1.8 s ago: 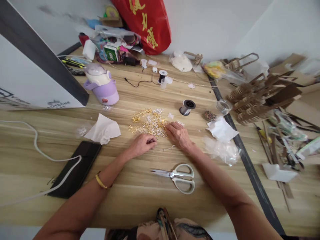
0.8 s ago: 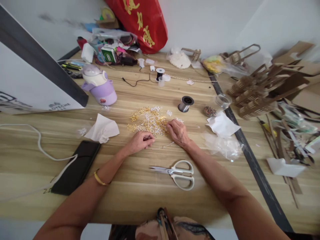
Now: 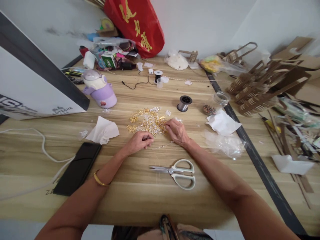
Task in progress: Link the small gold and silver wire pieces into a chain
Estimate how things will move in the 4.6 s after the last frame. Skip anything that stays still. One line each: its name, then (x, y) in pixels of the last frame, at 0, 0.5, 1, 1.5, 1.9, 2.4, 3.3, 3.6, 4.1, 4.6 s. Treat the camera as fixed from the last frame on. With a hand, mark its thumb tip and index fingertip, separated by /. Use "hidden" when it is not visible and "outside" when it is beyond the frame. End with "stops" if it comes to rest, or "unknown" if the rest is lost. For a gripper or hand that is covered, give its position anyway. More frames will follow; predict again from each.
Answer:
left hand: (155, 141)/(153, 142) (154, 141)/(152, 143) (155, 141)/(153, 143) (156, 139)/(154, 141) (157, 139)/(154, 141) (153, 139)/(152, 142) (154, 136)/(152, 139) (154, 133)/(154, 134) (154, 135)/(154, 134) (152, 132)/(153, 133)
right hand: (167, 127)/(163, 126) (158, 135)/(152, 131) (162, 130)/(158, 130) (167, 127)/(163, 131) (169, 127)/(164, 132) (167, 131)/(163, 132) (159, 135)/(153, 130) (161, 135)/(155, 133) (161, 133)/(155, 131) (160, 132)/(157, 132)

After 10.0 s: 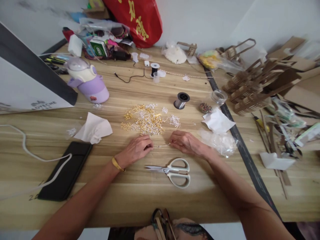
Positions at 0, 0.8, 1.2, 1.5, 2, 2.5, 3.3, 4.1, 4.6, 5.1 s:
thin gold and silver wire chain: (161, 146) (153, 146) stops
right hand: (171, 144)/(171, 145) (154, 146)/(155, 147) (155, 146)/(154, 146) (155, 147)/(154, 148) (156, 146)/(154, 147) (155, 148)/(155, 148) (154, 147)/(153, 148) (155, 147)/(155, 148) (153, 149)/(155, 147) (155, 146)/(154, 146)

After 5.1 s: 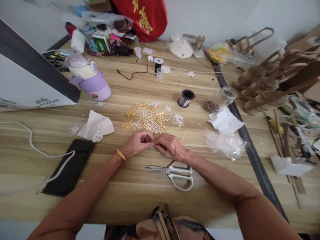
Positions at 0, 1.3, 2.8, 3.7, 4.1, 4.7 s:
thin gold and silver wire chain: (154, 144) (154, 142) (156, 141) (165, 145) stops
right hand: (156, 146)/(155, 146) (157, 144)/(154, 145) (158, 142)/(157, 143) (187, 116)/(186, 116) (185, 117)/(186, 119) (183, 121)/(182, 121)

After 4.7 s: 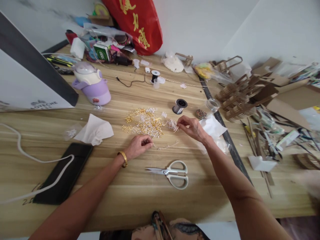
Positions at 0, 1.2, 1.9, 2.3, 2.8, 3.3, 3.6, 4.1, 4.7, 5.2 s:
thin gold and silver wire chain: (164, 147) (154, 144) stops
right hand: (179, 125)/(178, 125) (156, 144)/(154, 142) (159, 143)/(157, 142) (158, 144)/(157, 144) (157, 144)/(157, 143) (156, 143)/(156, 141) (157, 142)/(155, 140) (156, 144)/(156, 143) stops

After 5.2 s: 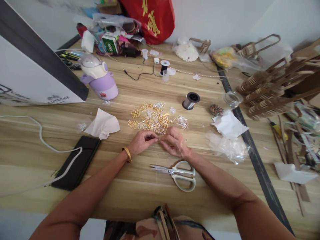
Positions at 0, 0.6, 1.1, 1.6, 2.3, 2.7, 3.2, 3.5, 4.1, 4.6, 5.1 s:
right hand: (161, 142)/(160, 141) (161, 142)/(159, 142) (162, 143)/(160, 141) (161, 143)/(160, 143) (161, 145)/(160, 143) (162, 144)/(160, 143) (165, 134)/(164, 135) (164, 137)/(163, 138) (166, 138)/(164, 132) (161, 141)/(157, 139) (162, 140)/(159, 138)

